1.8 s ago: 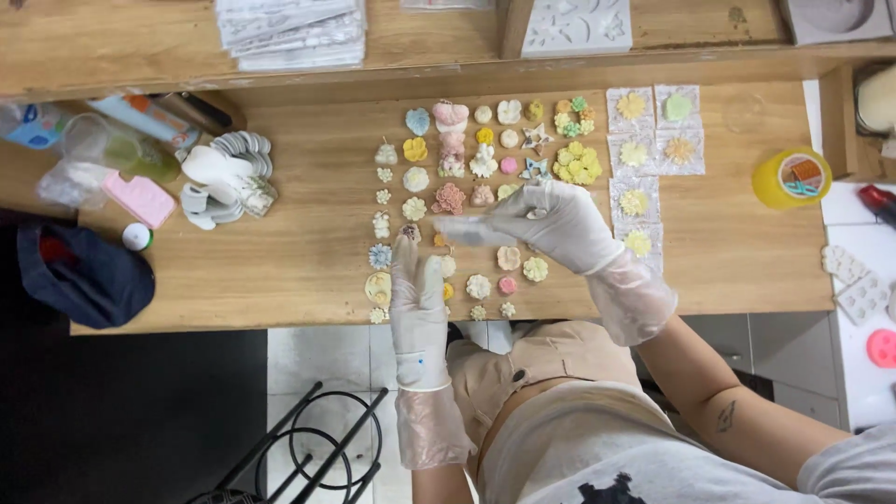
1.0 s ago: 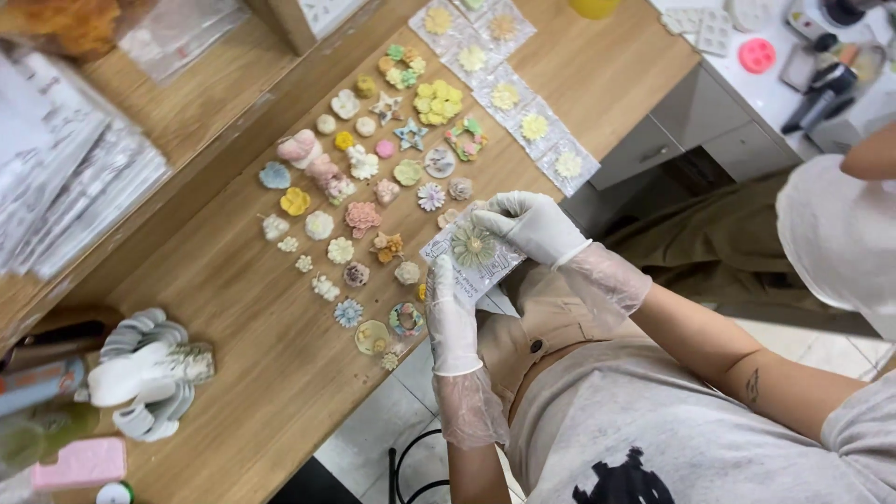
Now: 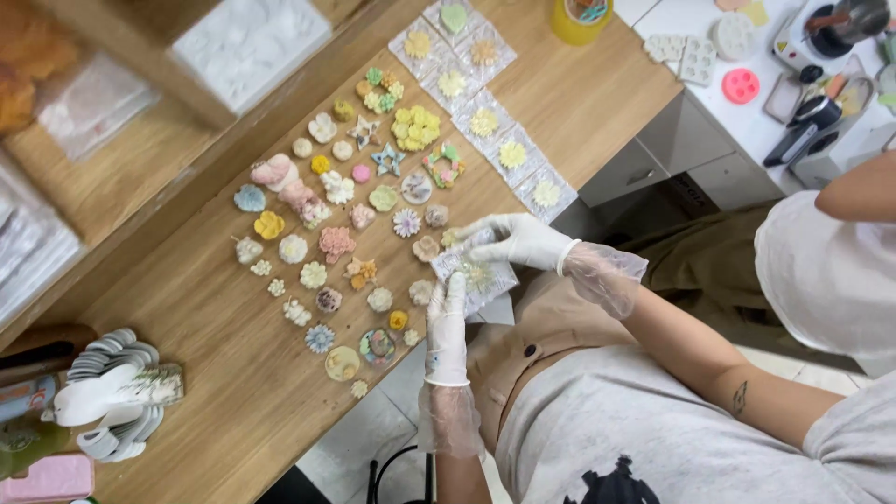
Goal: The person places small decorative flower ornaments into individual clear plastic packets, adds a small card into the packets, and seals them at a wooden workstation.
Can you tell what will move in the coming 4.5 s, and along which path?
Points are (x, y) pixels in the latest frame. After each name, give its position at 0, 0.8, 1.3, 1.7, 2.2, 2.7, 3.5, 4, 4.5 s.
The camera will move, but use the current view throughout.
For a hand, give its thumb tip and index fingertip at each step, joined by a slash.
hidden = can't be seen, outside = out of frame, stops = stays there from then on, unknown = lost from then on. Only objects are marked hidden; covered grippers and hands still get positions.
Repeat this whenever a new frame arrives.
clear packet with pale green flower: (476, 273) (506, 82) (492, 84) (487, 81) stops
clear packet with printed card: (17, 258) (17, 258) (17, 258) (17, 258) (17, 258) (17, 258) outside outside outside
left hand: (456, 277)/(464, 262) (477, 255)/(463, 255) (477, 257)/(462, 259) (477, 254)/(462, 257) (468, 261)/(455, 261) (384, 324)/(354, 324) (4, 265)/outside outside outside
right hand: (474, 258)/(460, 240) (520, 95)/(542, 68) (511, 114)/(496, 82) (504, 111)/(490, 77) (528, 111)/(524, 93) (434, 231)/(415, 217) outside outside outside

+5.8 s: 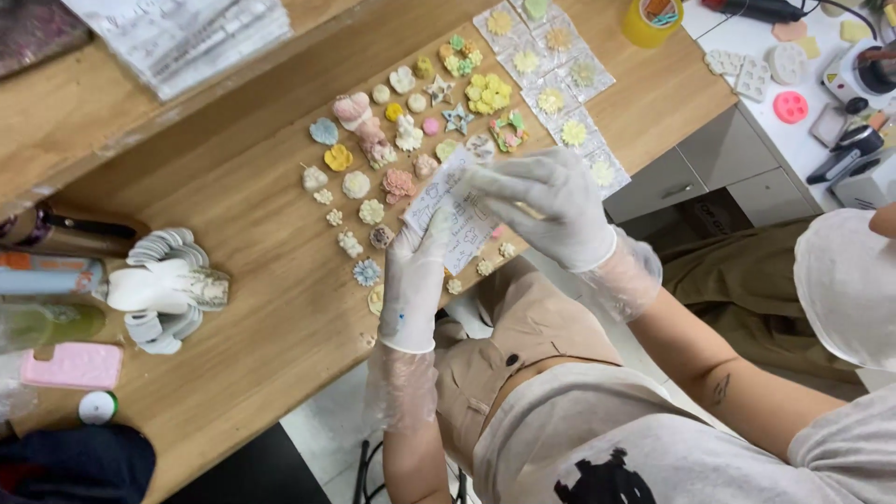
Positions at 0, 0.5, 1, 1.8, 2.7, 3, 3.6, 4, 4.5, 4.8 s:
clear packet with printed card: (452, 210) (575, 257) (602, 243) (580, 176) (542, 139) (537, 136) (535, 122) (556, 131) (553, 129) (538, 140)
left hand: (444, 210)/(452, 187) (577, 255)/(567, 244) (591, 241)/(585, 235) (614, 185)/(535, 182) (567, 151)/(509, 117) (546, 152)/(484, 136) (541, 151)/(522, 134) (554, 163)/(522, 144) (561, 144)/(522, 116) (553, 163)/(502, 145)
right hand: (485, 203)/(469, 175) (587, 237)/(569, 214) (648, 194)/(624, 174) (638, 177)/(634, 145) (578, 131)/(579, 114) (565, 152)/(558, 136) (574, 133)/(582, 121) (586, 152)/(589, 136) (588, 153)/(602, 105) (582, 157)/(582, 128)

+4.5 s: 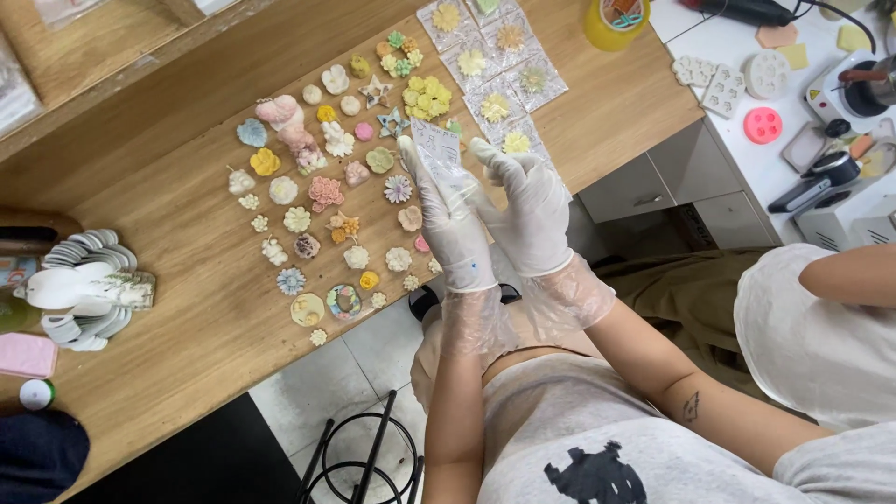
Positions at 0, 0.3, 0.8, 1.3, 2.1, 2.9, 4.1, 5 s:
clear packet with printed card: (442, 160) (435, 166) (432, 185) (432, 206) (382, 235) (349, 235) (328, 245) (310, 365)
white and lilac daisy ornament: (398, 188) (398, 188) (398, 188) (398, 188) (398, 188) (398, 188) (398, 188) (353, 198)
left hand: (453, 175)/(407, 144) (455, 189)/(401, 166) (446, 193)/(397, 167) (402, 199)/(360, 179) (370, 238)/(318, 211) (300, 250)/(332, 229) (294, 227)/(328, 216) (263, 392)/(278, 361)
right hand: (475, 193)/(477, 149) (470, 196)/(462, 169) (462, 208)/(462, 174) (450, 220)/(443, 186) (392, 235)/(390, 213) (355, 231)/(356, 218) (340, 243)/(331, 209) (365, 194)/(346, 198)

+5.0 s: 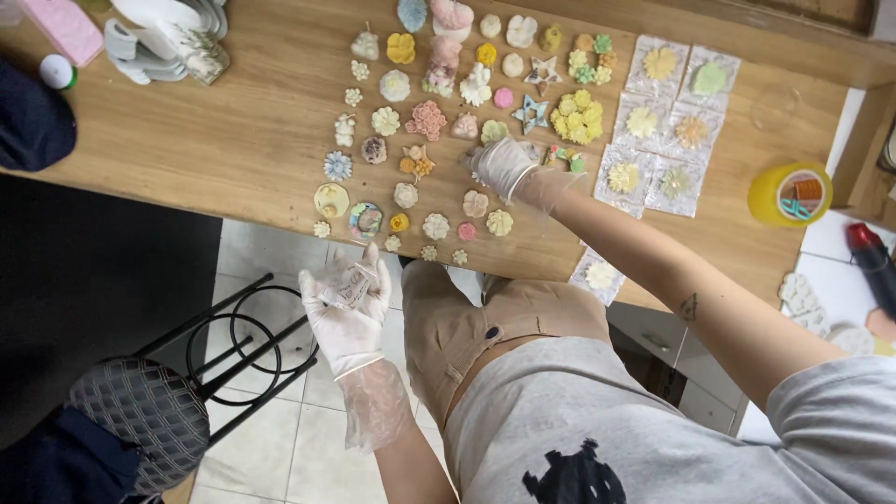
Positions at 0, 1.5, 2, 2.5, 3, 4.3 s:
clear packet with printed card: (350, 281) (466, 157) (472, 260) (467, 299) (482, 327) (478, 301)
white and lilac daisy ornament: (473, 162) (531, 237) (515, 277) (511, 301) (516, 320) (506, 294)
left hand: (301, 275)/(329, 259) (387, 145)/(418, 74) (412, 294)/(408, 150) (433, 400)/(401, 209) (460, 458)/(436, 233) (435, 390)/(390, 243)
right hand: (487, 168)/(469, 158) (571, 242)/(542, 209) (559, 294)/(526, 254) (550, 317)/(526, 280) (555, 342)/(530, 301) (553, 313)/(545, 286)

